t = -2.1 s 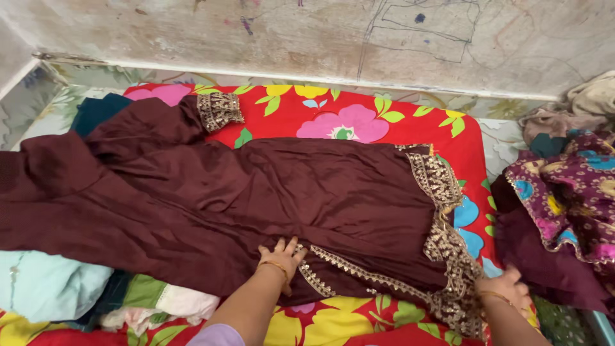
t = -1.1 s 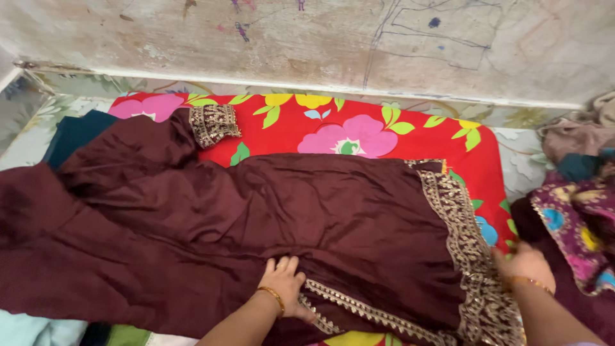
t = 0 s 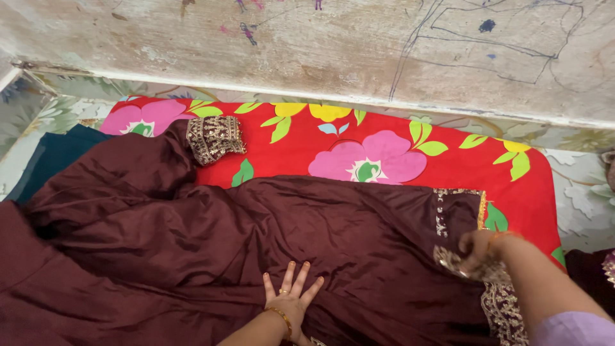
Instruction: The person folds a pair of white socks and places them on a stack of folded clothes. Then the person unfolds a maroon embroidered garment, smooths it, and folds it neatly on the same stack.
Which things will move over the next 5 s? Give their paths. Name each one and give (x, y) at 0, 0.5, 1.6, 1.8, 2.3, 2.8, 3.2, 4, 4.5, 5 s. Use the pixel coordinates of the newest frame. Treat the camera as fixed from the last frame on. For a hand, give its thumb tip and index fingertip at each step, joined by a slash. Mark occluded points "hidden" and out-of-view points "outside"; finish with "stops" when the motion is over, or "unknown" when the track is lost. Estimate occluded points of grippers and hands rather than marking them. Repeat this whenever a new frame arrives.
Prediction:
maroon embroidered garment: (245, 261) (242, 259) (243, 260) (246, 248) (245, 254) (243, 256) (246, 250) (247, 253) (235, 256) (240, 257)
left hand: outside/(321, 278) outside/(320, 271) (323, 340)/(316, 310) (306, 303)/(318, 282) (319, 309)/(317, 292) (317, 312)/(338, 288) (310, 311)/(307, 291) (287, 319)/(292, 290) outside/(271, 320) (275, 295)/(276, 280)
right hand: (465, 273)/(464, 256) (446, 228)/(479, 189) (513, 330)/(499, 311) outside/(532, 337) outside/(485, 337) outside/(506, 316) (498, 252)/(491, 243) (532, 307)/(523, 285) outside/(538, 335) (513, 323)/(505, 300)

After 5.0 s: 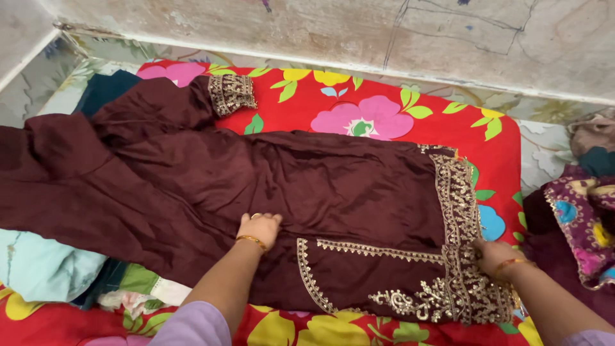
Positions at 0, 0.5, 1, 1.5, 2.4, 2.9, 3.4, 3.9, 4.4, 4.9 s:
maroon embroidered garment: (248, 197) (247, 196) (251, 201) (250, 200) (251, 209) (259, 210) (259, 215) (259, 213) (250, 218) (244, 221)
left hand: (276, 229)/(278, 219) (336, 303)/(334, 254) (340, 305)/(335, 253) (299, 294)/(292, 242) (283, 210)/(273, 188) (293, 147)/(301, 140) (285, 145)/(291, 140) (285, 149)/(290, 142) (277, 191)/(281, 184) (260, 221)/(269, 218)
right hand: (476, 262)/(472, 246) (335, 297)/(350, 256) (426, 283)/(449, 248) (329, 323)/(333, 271) (395, 223)/(398, 211) (432, 164)/(427, 157) (442, 168)/(450, 163) (444, 171)/(443, 160) (450, 212)/(440, 197) (458, 254)/(438, 238)

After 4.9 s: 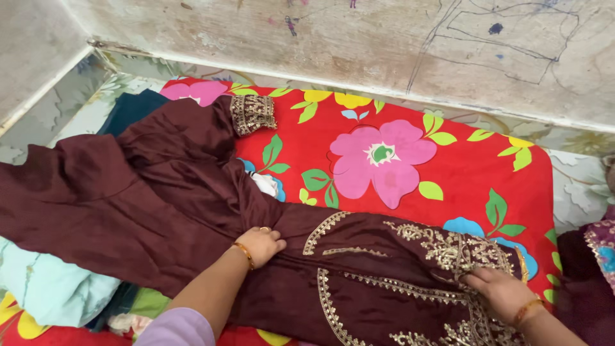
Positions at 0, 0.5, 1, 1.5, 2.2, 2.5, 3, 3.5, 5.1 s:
maroon embroidered garment: (255, 248) (257, 249) (257, 252) (257, 252) (258, 256) (253, 257) (254, 254) (254, 253) (321, 266)
left hand: (272, 249)/(280, 246) (336, 247)/(335, 238) (345, 290)/(351, 249) (337, 288)/(335, 280) (346, 281)/(325, 230) (346, 280)/(325, 229) (348, 279)/(326, 229) (347, 280)/(326, 228) (348, 341)/(341, 279)
right hand: (484, 297)/(462, 276) (414, 259)/(410, 246) (401, 292)/(407, 256) (488, 319)/(485, 300) (388, 268)/(410, 236) (428, 271)/(451, 242) (506, 250)/(517, 239) (490, 251)/(505, 240) (528, 287)/(552, 265)

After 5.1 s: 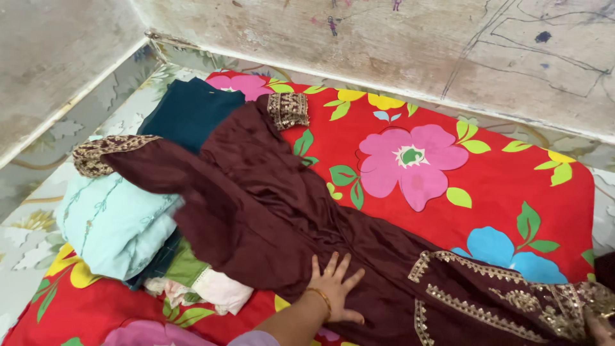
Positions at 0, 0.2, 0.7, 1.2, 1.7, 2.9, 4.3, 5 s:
maroon embroidered garment: (341, 255) (341, 252) (342, 252) (329, 247) (324, 245) (328, 248) (314, 241) (317, 255)
left hand: (363, 323)/(361, 267) (359, 317)/(357, 265) (312, 278)/(308, 229) (239, 252)/(239, 212) (238, 259)/(249, 239) (219, 247)/(243, 240) (277, 126)/(288, 117) (196, 130)/(202, 123)
right hand: (556, 301)/(585, 282) (544, 300)/(573, 284) (357, 302)/(363, 254) (347, 330)/(346, 283) (321, 297)/(320, 246) (363, 321)/(343, 291) (342, 258)/(347, 235) (337, 303)/(331, 284)

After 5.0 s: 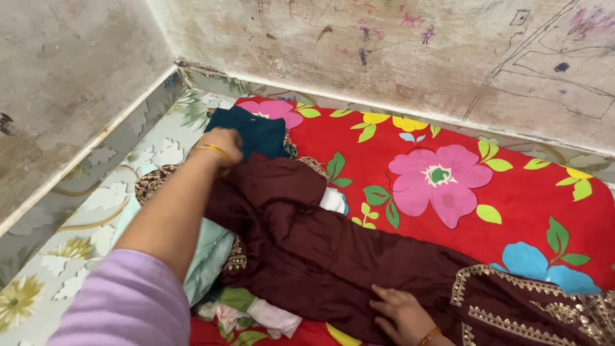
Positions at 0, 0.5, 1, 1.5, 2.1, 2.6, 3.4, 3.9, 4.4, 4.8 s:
maroon embroidered garment: (360, 274) (363, 271) (365, 268) (361, 267) (359, 267) (360, 267) (354, 262) (357, 262) (364, 261) (368, 263)
left hand: (234, 153)/(238, 145) (366, 266)/(373, 231) (349, 257)/(342, 208) (282, 166)/(288, 153) (217, 156)/(224, 144) (252, 172)/(250, 161) (278, 262)/(296, 241) (286, 238)/(296, 212) (267, 211)/(271, 178) (272, 179)/(269, 171)
right hand: (380, 321)/(371, 301) (391, 274)/(397, 249) (403, 287)/(442, 254) (374, 310)/(385, 267) (386, 312)/(395, 283) (383, 288)/(385, 271) (334, 304)/(332, 265) (332, 272)/(327, 262) (378, 273)/(386, 253) (414, 244)/(411, 246)

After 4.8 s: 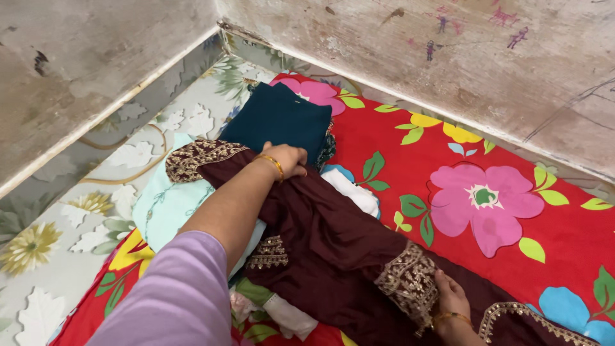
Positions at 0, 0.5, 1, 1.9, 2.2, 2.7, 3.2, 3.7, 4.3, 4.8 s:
left hand: (304, 175)/(302, 166) (314, 160)/(313, 148) (310, 241)/(324, 239) (313, 251)/(336, 202) (325, 213)/(333, 167) (223, 155)/(193, 155) (406, 220)/(410, 159) (268, 274)/(291, 252) (232, 242)/(247, 235) (328, 275)/(332, 270)
right hand: (439, 272)/(434, 272) (415, 287)/(422, 270) (412, 297)/(409, 292) (376, 304)/(410, 263) (383, 293)/(409, 260) (379, 318)/(401, 277) (408, 270)/(413, 255) (399, 279)/(427, 271) (405, 324)/(422, 313) (415, 285)/(421, 273)

